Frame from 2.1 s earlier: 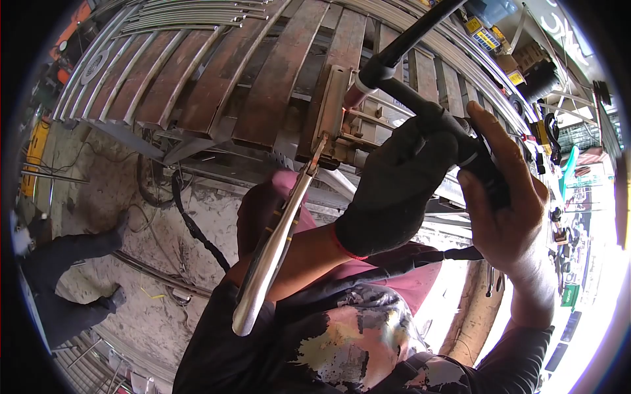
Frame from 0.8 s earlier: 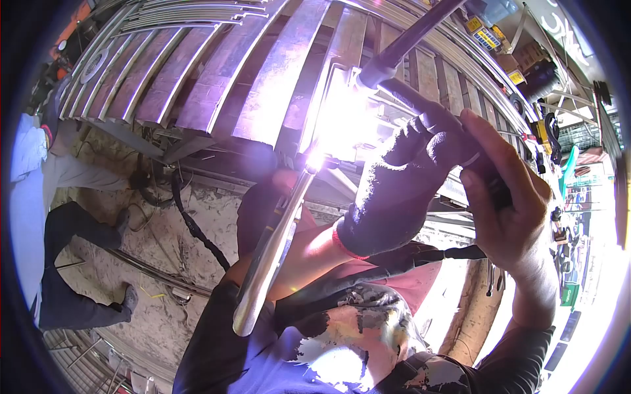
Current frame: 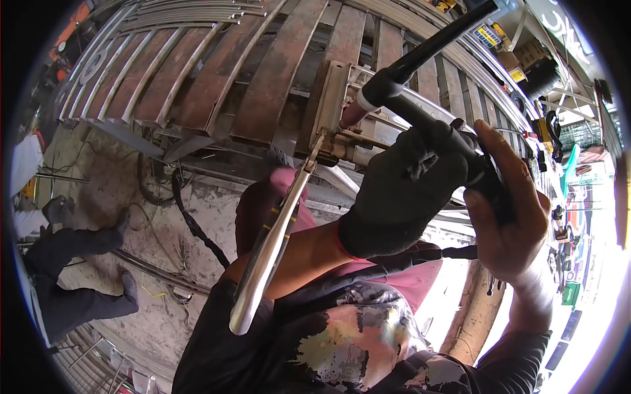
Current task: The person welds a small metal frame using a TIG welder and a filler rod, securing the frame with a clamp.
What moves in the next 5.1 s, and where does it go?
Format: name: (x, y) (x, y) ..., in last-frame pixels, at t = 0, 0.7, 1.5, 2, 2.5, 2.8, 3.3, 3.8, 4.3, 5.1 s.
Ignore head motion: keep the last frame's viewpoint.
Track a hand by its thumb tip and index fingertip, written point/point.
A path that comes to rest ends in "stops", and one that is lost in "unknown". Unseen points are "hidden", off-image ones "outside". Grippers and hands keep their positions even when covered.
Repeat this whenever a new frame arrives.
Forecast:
black TIG welding torch: (420, 118) (418, 119) (418, 119) (418, 120) (418, 121) (419, 121) (420, 127) (460, 122) hidden hidden
left hand: (456, 161)/(463, 144) (452, 163)/(456, 140) (455, 163)/(456, 138) (452, 162)/(454, 136) (454, 166)/(458, 143) (455, 163)/(459, 147) (452, 174)/(455, 143) (465, 196)/(468, 139) (466, 252)/(486, 233) (322, 368)/(335, 369)
right hand: (477, 192)/(489, 125) (474, 191)/(474, 129) (475, 190)/(474, 128) (474, 190)/(477, 128) (477, 189)/(482, 124) (476, 195)/(474, 133) (472, 194)/(481, 131) (511, 196)/(548, 141) (589, 305)/(602, 294) (421, 296)/(427, 281)

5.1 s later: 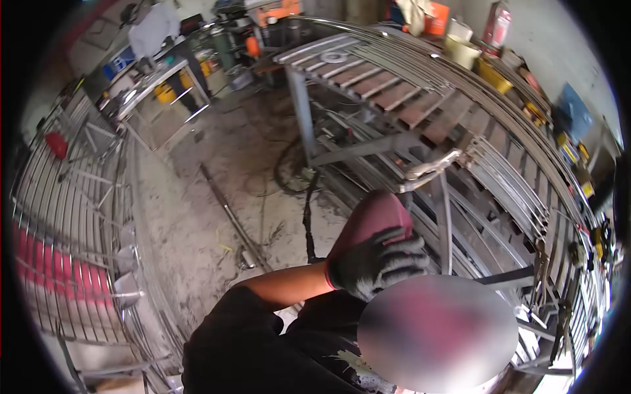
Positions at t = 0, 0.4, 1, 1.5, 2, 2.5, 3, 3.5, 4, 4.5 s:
silver locking pliers with yellow label: (430, 171) (430, 171) (430, 171) (430, 171) (442, 164) (448, 167) (439, 164) (434, 170) (434, 170) (443, 166)
left hand: (401, 291)/(424, 272) (314, 264)/(316, 236) (321, 213)/(331, 186) (401, 161)/(407, 133) (437, 180)/(433, 171) (445, 188)/(432, 183) (415, 173)/(416, 163) (465, 79)/(446, 99) (453, 128)/(452, 136) (431, 183)/(421, 172)
right hand: (465, 337)/(474, 328) (429, 318)/(438, 303) (451, 341)/(460, 329) (482, 279)/(501, 266) (483, 281)/(502, 269) (485, 304)/(504, 292) (483, 302)/(500, 290) (484, 321)/(505, 291) (479, 324)/(510, 292) (476, 320)/(504, 294)

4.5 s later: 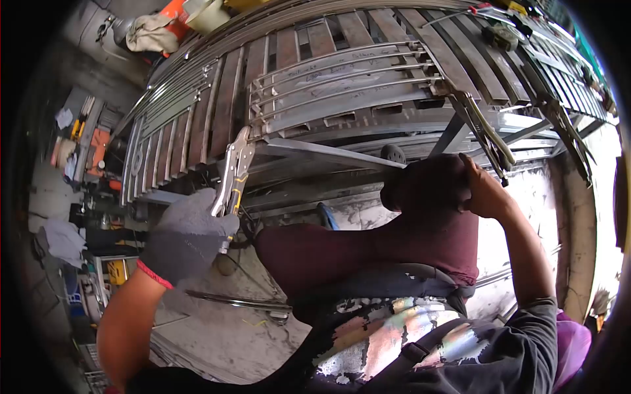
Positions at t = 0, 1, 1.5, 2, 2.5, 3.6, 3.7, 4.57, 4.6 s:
silver locking pliers with yellow label: (234, 179) (233, 179) (228, 178) (199, 204) (210, 61) (228, 57) (220, 52) (294, 37) (294, 37)
dark tarnished locking pliers: (481, 133) (473, 116) (462, 100) (470, 90) (474, 93) (451, 41) (460, 46) stops
left hand: (229, 223)/(219, 219) (216, 228)/(223, 220) (208, 222)/(212, 220) (170, 209)/(143, 208) (173, 82)/(174, 98) (207, 75)/(215, 88) (209, 68)/(219, 81) (368, 111)/(355, 55) (366, 109)/(355, 53)
right hand: (459, 210)/(465, 155) (503, 159)/(502, 144) (492, 143)/(487, 121) (483, 122)/(478, 88) (488, 125)/(491, 103) (477, 68)/(472, 50) (490, 77)/(488, 58) (456, 203)/(453, 179) (446, 197)/(442, 171)

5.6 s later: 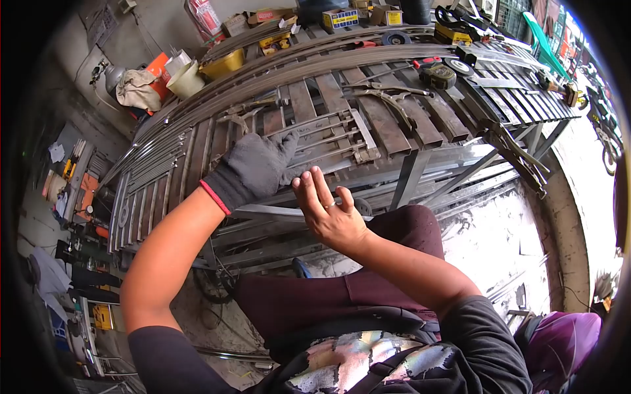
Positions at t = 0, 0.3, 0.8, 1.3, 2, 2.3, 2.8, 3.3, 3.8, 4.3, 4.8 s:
black TIG welding torch: hidden hidden hidden hidden hidden hidden hidden hidden hidden (494, 275) (599, 208)
small steel rod frame: (299, 150) (296, 145) (303, 140) (294, 110) (184, 56) (257, 128) (266, 117) (314, 126) (304, 127) stops
left hand: (285, 173)/(289, 134) (304, 150)/(298, 127) (301, 153)/(306, 130) (294, 134)/(299, 114) (155, 57)/(159, 38) (217, 116)/(199, 87) (260, 155)/(237, 101) (307, 150)/(292, 141) (308, 133)/(308, 133) (305, 131)/(302, 130) (302, 131)/(299, 130)
right hand: (311, 208)/(299, 180) (311, 209)/(300, 181) (309, 209)/(299, 179) (310, 208)/(302, 179) (321, 209)/(308, 172) (305, 153)/(305, 124) (290, 141)/(298, 138) (451, 260)/(457, 264) (445, 298)/(437, 309) (497, 265)/(491, 265) (592, 214)/(589, 213)

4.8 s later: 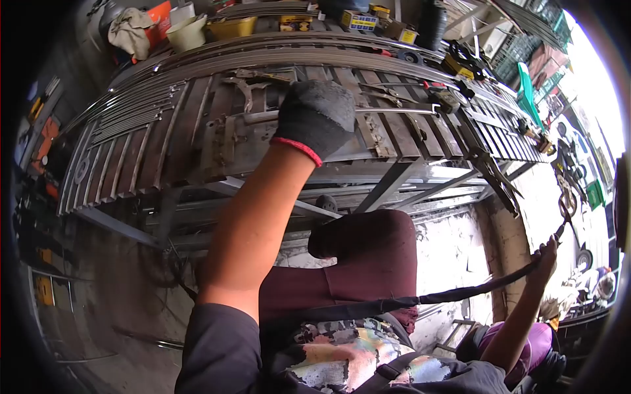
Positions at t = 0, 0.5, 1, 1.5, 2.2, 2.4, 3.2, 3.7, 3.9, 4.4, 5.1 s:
black TIG welding torch: (558, 234) (480, 122) (334, 137) (321, 136) stops
left hand: (337, 113)/(330, 112) (352, 113)/(347, 114) (361, 111)/(355, 107) (358, 116)/(353, 107) (367, 118)/(361, 104) (365, 120)/(360, 109) (360, 118)/(351, 112) (359, 117)/(350, 110) (362, 117)/(353, 111) (365, 119)/(358, 109) (376, 109)/(369, 96)
right hand: (552, 238)/(549, 237) (476, 184)/(518, 147) (360, 196)/(377, 151) (352, 193)/(364, 141) (355, 194)/(368, 140) (356, 197)/(368, 141) (354, 196)/(362, 142) (354, 195)/(362, 139) (355, 197)/(357, 143) (358, 195)/(369, 141) (358, 197)/(359, 143)

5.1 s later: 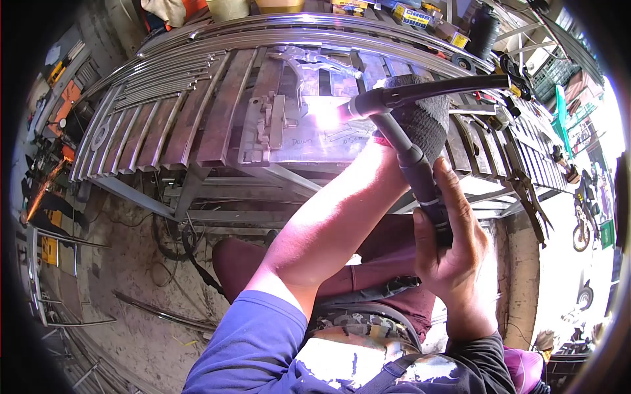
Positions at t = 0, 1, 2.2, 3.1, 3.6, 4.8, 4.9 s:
black TIG welding torch: (402, 143) (401, 144) (403, 143) (462, 140) (522, 165) (492, 168) (471, 164)
small steel rod frame: (404, 113) (403, 114) (403, 114) (399, 111) (390, 94) (404, 103) (402, 106)
left hand: (439, 115)/(433, 100) (432, 121)/(425, 105) (432, 120)/(426, 106) (429, 103)/(419, 100) (394, 84)/(384, 84) (428, 106)/(411, 109) (433, 104)/(420, 100)
right hand: (423, 213)/(443, 160) (422, 214)/(442, 162) (422, 214)/(453, 162) (459, 212)/(522, 177) (504, 234)/(559, 212) (483, 243)/(527, 205) (469, 242)/(510, 199)

